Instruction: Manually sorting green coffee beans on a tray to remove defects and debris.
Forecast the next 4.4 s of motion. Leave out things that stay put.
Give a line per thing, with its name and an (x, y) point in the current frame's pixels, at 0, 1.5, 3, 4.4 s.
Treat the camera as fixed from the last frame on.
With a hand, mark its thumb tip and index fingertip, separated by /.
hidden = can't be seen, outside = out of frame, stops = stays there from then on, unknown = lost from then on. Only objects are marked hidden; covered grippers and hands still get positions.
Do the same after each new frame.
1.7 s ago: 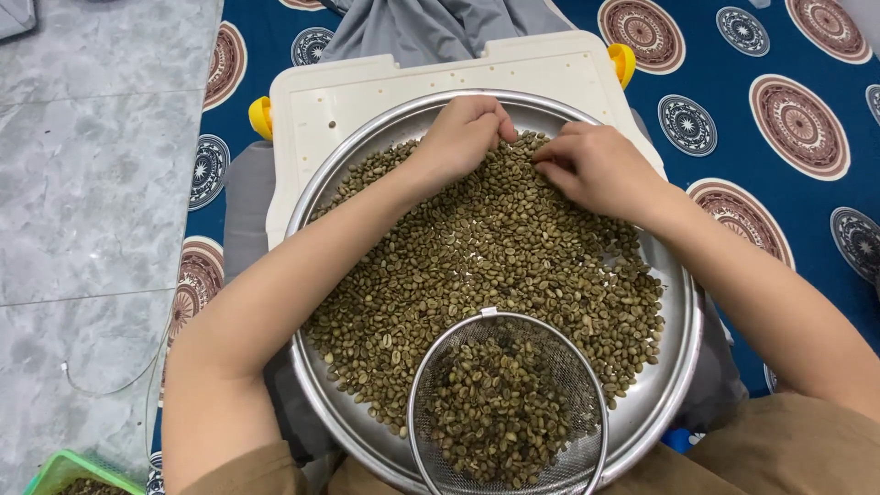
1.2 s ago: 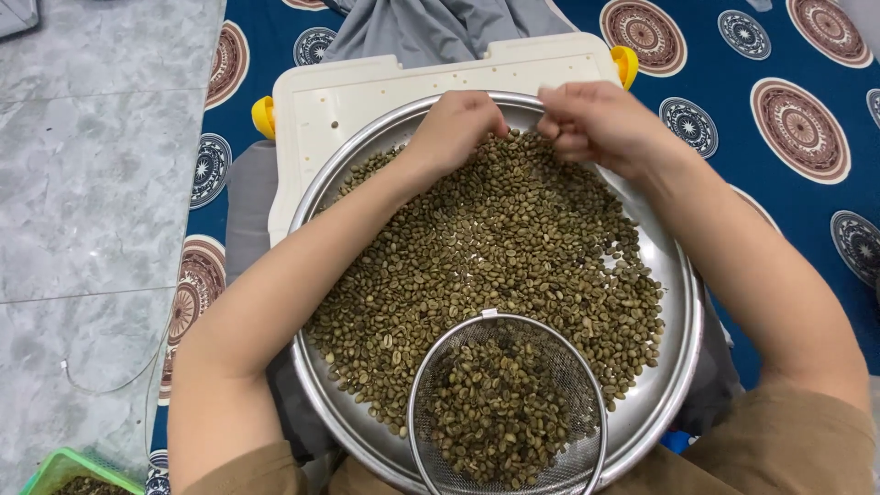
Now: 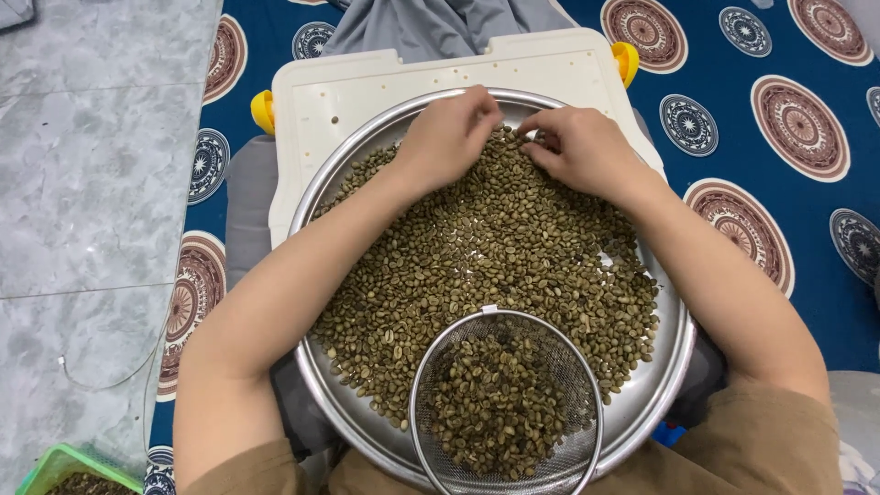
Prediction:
left hand: (493, 119)/(492, 120) (485, 143)/(486, 145) (438, 117)/(449, 113) (435, 176)/(460, 172)
right hand: (534, 152)/(523, 136) (521, 152)/(512, 144) (487, 127)/(474, 120) (510, 165)/(484, 159)

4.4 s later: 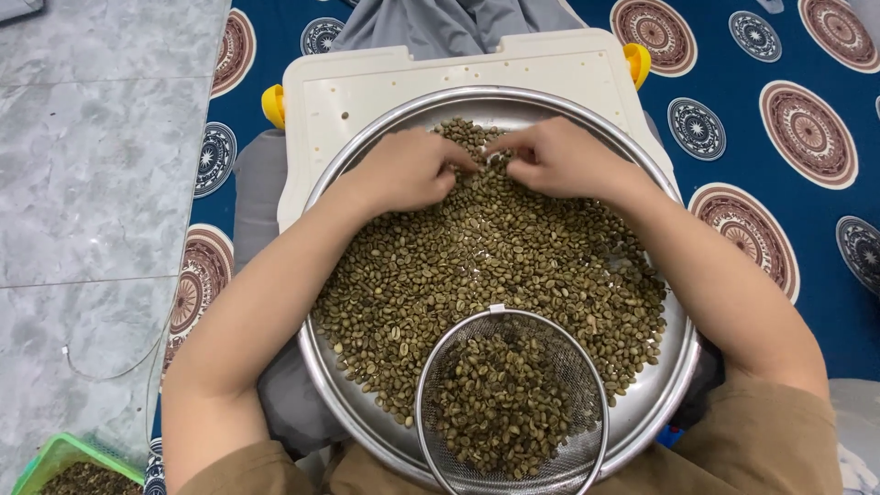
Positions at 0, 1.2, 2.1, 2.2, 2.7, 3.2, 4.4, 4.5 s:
left hand: (445, 172)/(470, 168) (441, 144)/(449, 148) (446, 170)/(451, 163) (443, 169)/(450, 165) (441, 167)/(442, 168) (435, 120)/(438, 129) (449, 156)/(444, 153) (453, 147)/(448, 142)
right hand: (520, 163)/(494, 156) (497, 168)/(486, 167) (477, 161)/(474, 163) (476, 159)/(473, 158) (505, 131)/(490, 133) (491, 163)/(483, 162) (493, 158)/(479, 152) (493, 165)/(483, 158)

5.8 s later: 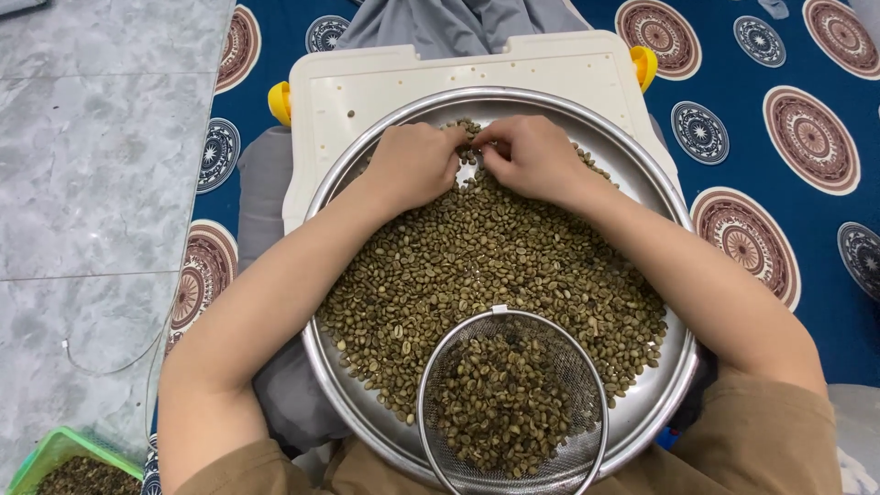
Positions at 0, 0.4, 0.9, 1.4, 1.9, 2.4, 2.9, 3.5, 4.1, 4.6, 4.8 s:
left hand: (445, 150)/(457, 143) (450, 147)/(451, 146) (456, 152)/(456, 158) (463, 133)/(461, 133) (420, 126)/(424, 127) (453, 107)/(434, 139) (456, 132)/(448, 136) (461, 154)/(467, 152) (463, 148)/(464, 152) (454, 111)/(460, 117) (434, 118)/(443, 128)
right hand: (492, 153)/(480, 148) (481, 152)/(478, 145) (482, 158)/(484, 157) (497, 149)/(493, 145) (486, 184)/(478, 180) (497, 150)/(483, 140) (490, 132)/(483, 129) (494, 157)/(488, 149) (497, 152)/(486, 143) (508, 107)/(501, 117) (531, 112)/(515, 111)

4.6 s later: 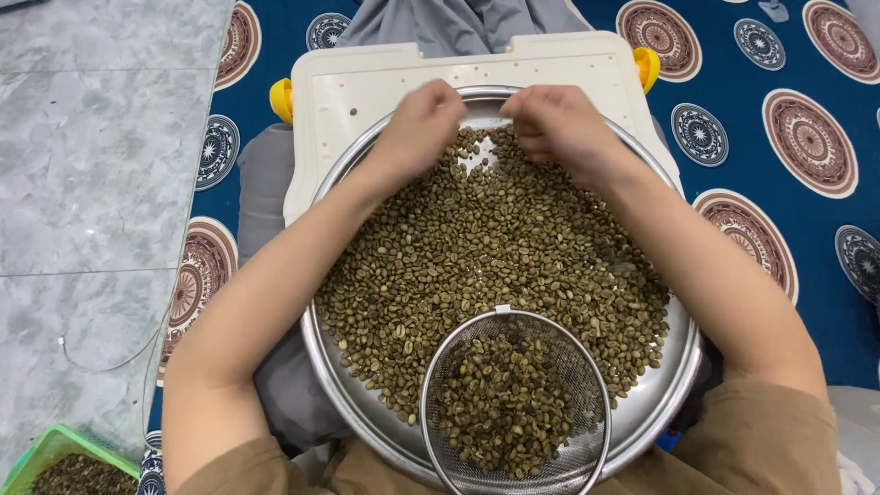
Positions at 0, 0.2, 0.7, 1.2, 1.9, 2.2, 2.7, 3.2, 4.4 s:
left hand: (457, 110)/(463, 116) (437, 116)/(446, 127) (459, 156)/(461, 158) (463, 142)/(465, 141) (441, 151)/(445, 153) (442, 174)/(434, 171) (423, 110)/(431, 128) (410, 134)/(415, 133) (425, 132)/(431, 132)
right hand: (512, 106)/(505, 116) (534, 112)/(519, 110) (501, 149)/(504, 148) (522, 119)/(503, 124) (493, 159)/(487, 152) (515, 118)/(505, 122) (492, 162)/(475, 151) (495, 151)/(490, 146) (459, 144)/(467, 138)

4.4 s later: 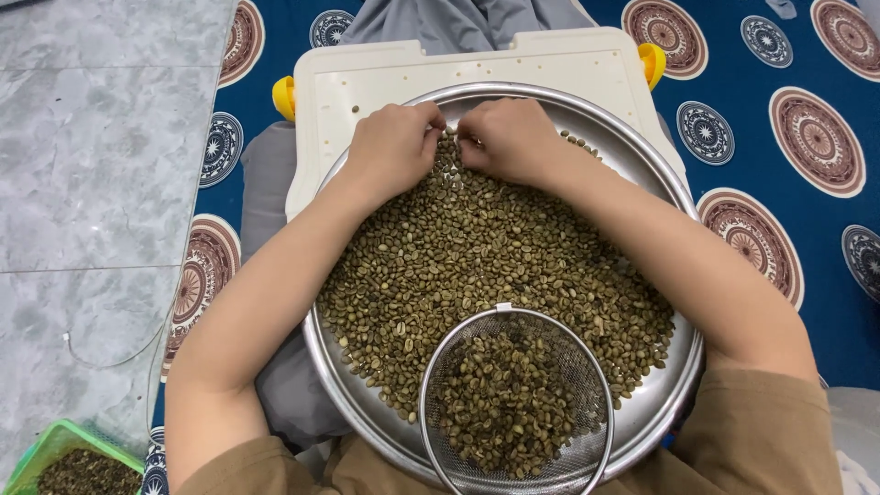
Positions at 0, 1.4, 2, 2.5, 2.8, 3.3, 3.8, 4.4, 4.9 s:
left hand: (428, 131)/(434, 131) (464, 121)/(459, 120) (450, 141)/(458, 136) (463, 152)/(452, 145) (414, 97)/(422, 111) (421, 136)/(431, 135) (432, 147)/(429, 146) (392, 90)/(400, 98) (427, 114)/(430, 122)
right hand: (462, 143)/(470, 137) (502, 140)/(500, 136) (485, 147)/(492, 137) (521, 106)/(506, 109) (507, 104)/(492, 113) (477, 144)/(472, 136) (476, 147)/(470, 138) (443, 143)/(441, 137) (480, 133)/(474, 127)

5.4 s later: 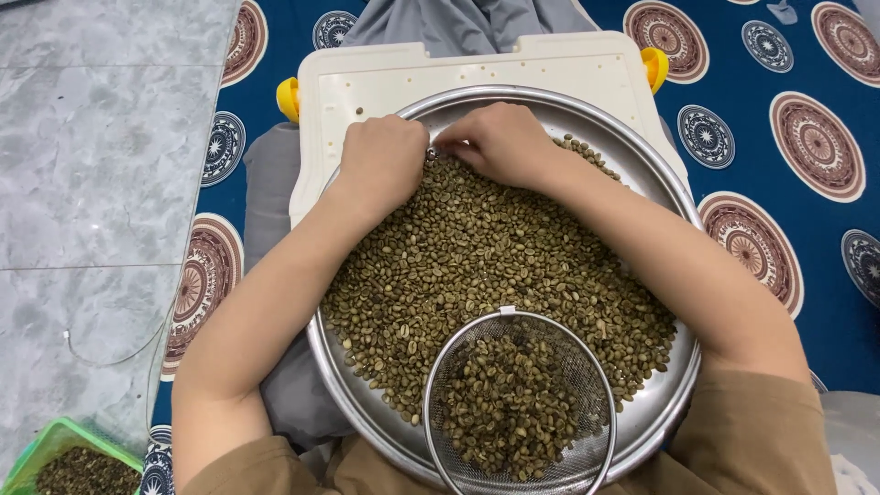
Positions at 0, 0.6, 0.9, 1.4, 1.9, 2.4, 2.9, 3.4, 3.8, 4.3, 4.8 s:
left hand: (406, 144)/(403, 152) (409, 148)/(405, 162) (419, 153)/(421, 163) (424, 138)/(415, 150) (417, 146)/(423, 153) (414, 149)/(422, 155) (425, 149)/(427, 155) (432, 147)/(420, 143) (411, 95)/(409, 105) (450, 169)/(440, 189) (530, 415)/(550, 437)
right hand: (456, 146)/(440, 142) (443, 160)/(436, 153) (450, 158)/(450, 155) (459, 158)/(453, 155) (462, 156)/(446, 145) (452, 157)/(435, 150) (454, 156)/(445, 152) (446, 149)/(446, 148) (542, 53)/(540, 59) (537, 348)/(514, 361) (621, 452)/(574, 455)

